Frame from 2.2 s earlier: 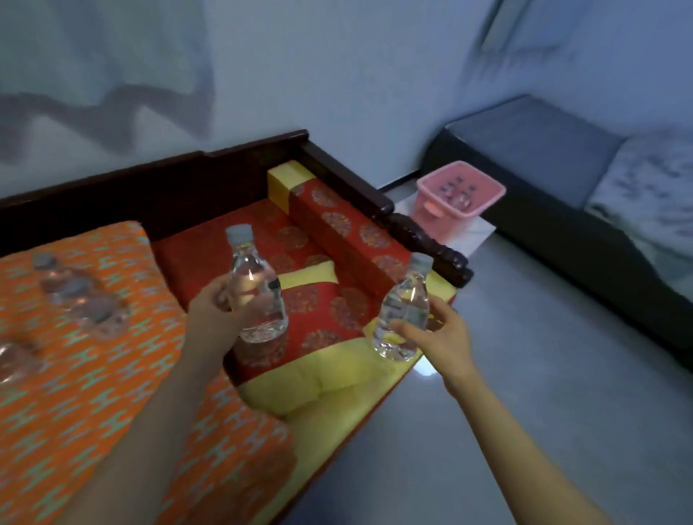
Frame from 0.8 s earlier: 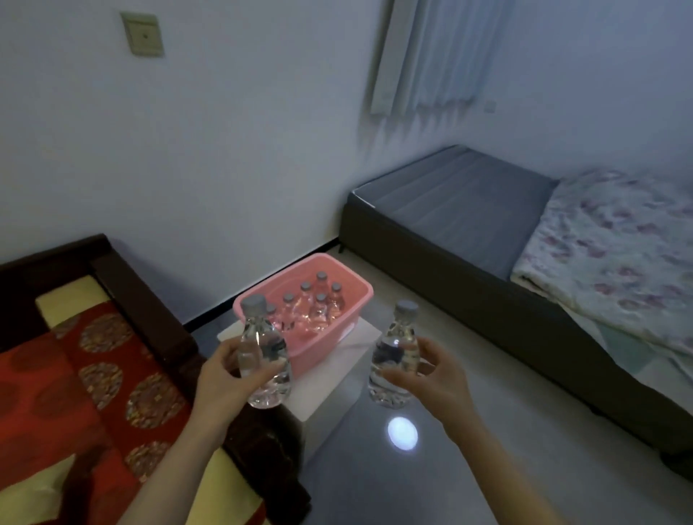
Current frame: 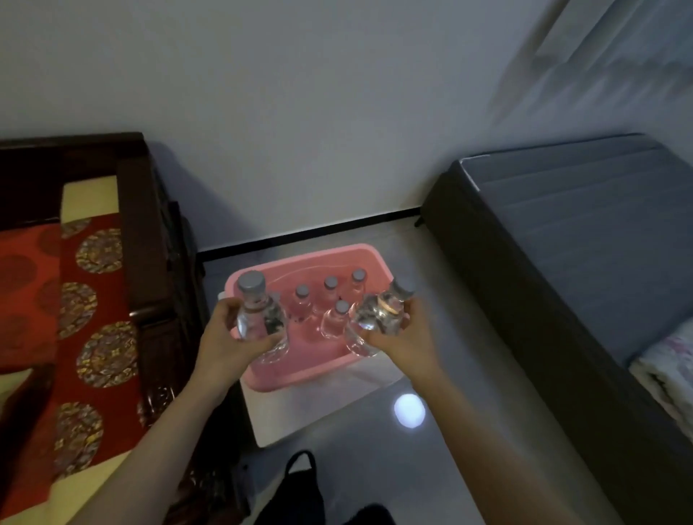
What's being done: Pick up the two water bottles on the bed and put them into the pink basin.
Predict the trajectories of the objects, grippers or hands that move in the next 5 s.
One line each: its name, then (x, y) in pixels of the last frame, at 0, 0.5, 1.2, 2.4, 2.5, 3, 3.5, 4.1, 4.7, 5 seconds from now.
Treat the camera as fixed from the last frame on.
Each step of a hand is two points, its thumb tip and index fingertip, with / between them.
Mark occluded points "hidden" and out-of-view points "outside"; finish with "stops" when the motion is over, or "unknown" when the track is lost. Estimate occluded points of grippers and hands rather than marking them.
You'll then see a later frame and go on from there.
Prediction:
clear water bottle with gray cap: (261, 320) (285, 318) (282, 326) (285, 317) (287, 316) (298, 298) hidden hidden hidden hidden
clear water bottle with gray cap: (378, 318) (321, 320) (306, 329) (309, 322) (312, 323) (312, 323) hidden hidden hidden hidden
left hand: (283, 344)/(254, 307) (299, 340)/(279, 317) (285, 341)/(274, 326) (289, 332)/(284, 322) (298, 327)/(286, 316) (227, 196)/(213, 184) unknown
right hand: (357, 337)/(384, 301) (307, 330)/(320, 309) (300, 337)/(302, 316) (321, 321)/(307, 309) (328, 311)/(313, 297) (342, 209)/(340, 190) (6, 235)/outside unknown

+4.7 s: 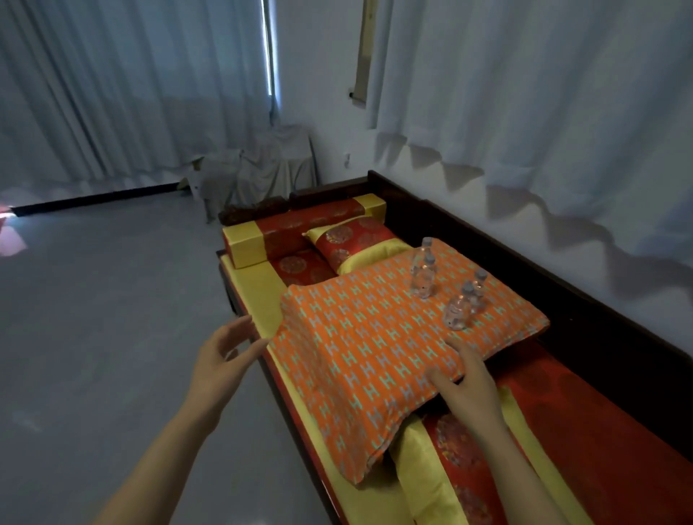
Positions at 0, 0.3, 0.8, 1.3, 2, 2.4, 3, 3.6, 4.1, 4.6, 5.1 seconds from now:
clear water bottle with gray cap: (422, 257) (422, 257) (422, 257) (422, 257) (420, 256) (414, 253) (396, 209) (402, 244) (455, 390) outside outside
clear water bottle with gray cap: (424, 278) (424, 278) (424, 278) (424, 278) (423, 278) (425, 277) (433, 250) (418, 320) outside outside hidden
left hand: (270, 339)/(258, 317) (269, 265)/(264, 251) (291, 203)/(293, 195) (350, 211)/(355, 202) (416, 258)/(425, 245) (413, 253)/(419, 243) (390, 210)/(398, 197) (388, 245)/(401, 229) (422, 394)/(462, 376) outside outside
right hand: (427, 366)/(442, 334) (385, 314)/(406, 292) (370, 267)/(392, 255) (392, 262)/(423, 257) (406, 265)/(436, 266) (409, 262)/(430, 267) (412, 235)/(434, 236) (391, 295)/(419, 299) outside unknown

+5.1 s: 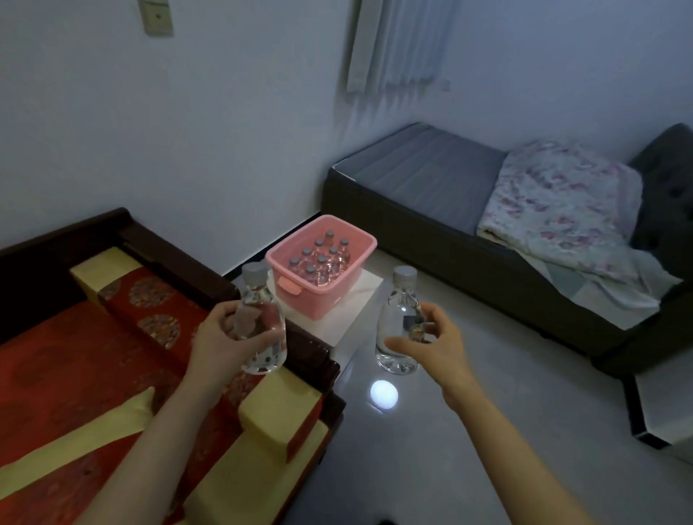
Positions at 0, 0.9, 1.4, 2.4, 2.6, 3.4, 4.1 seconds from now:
clear water bottle with gray cap: (260, 322) (346, 227) (331, 221) (339, 271) (340, 273) (339, 278) (341, 263)
clear water bottle with gray cap: (400, 324) (408, 213) (370, 213) (348, 267) (350, 272) (349, 264) (352, 263)
left hand: (281, 338)/(256, 308) (352, 241)/(327, 232) (344, 227)/(316, 226) (347, 272)/(329, 260) (342, 275)/(332, 263) (342, 275)/(336, 266) (345, 260)/(345, 248)
right hand: (385, 344)/(406, 308) (406, 224)/(408, 208) (369, 221)/(369, 207) (360, 257)/(343, 257) (359, 261)/(342, 261) (355, 256)/(343, 255) (359, 252)/(352, 252)

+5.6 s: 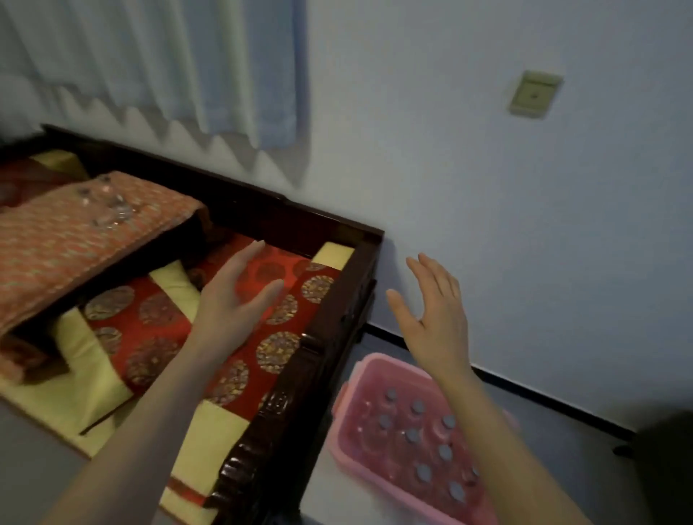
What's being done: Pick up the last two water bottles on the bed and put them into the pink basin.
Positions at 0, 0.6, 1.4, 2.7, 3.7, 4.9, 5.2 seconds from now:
clear water bottle with gray cap: (112, 200) (112, 200) (112, 200) (112, 200) (85, 192) outside outside
clear water bottle with gray cap: (103, 211) (103, 211) (103, 211) (103, 211) (88, 212) outside outside
left hand: (283, 279)/(266, 238) outside outside (29, 184)/(53, 176) (69, 193)/(87, 184) outside outside
right hand: (393, 290)/(409, 257) outside outside (57, 207)/(89, 200) (63, 205)/(86, 199) outside outside

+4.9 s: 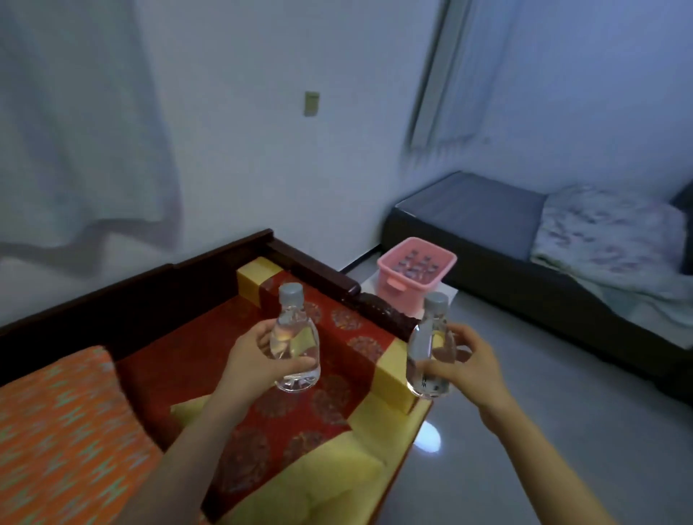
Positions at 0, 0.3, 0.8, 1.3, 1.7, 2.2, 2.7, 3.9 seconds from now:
clear water bottle with gray cap: (295, 340) (408, 311) (465, 263) (472, 233) (461, 233) (437, 243) (419, 259) (420, 281)
clear water bottle with gray cap: (431, 349) (529, 322) (541, 277) (530, 238) (501, 225) (448, 238) (427, 262) (426, 277)
left hand: (311, 368)/(293, 328) (427, 332)/(407, 305) (486, 275)/(462, 263) (495, 237)/(462, 232) (474, 236)/(456, 223) (451, 241)/(431, 237) (431, 260)/(414, 254) (418, 279)/(416, 278)
right hand: (414, 369)/(432, 332) (517, 333)/(532, 308) (534, 280)/(544, 267) (528, 240)/(530, 231) (503, 233)/(501, 218) (454, 242)/(442, 232) (437, 265)/(422, 259) (430, 276)/(422, 275)

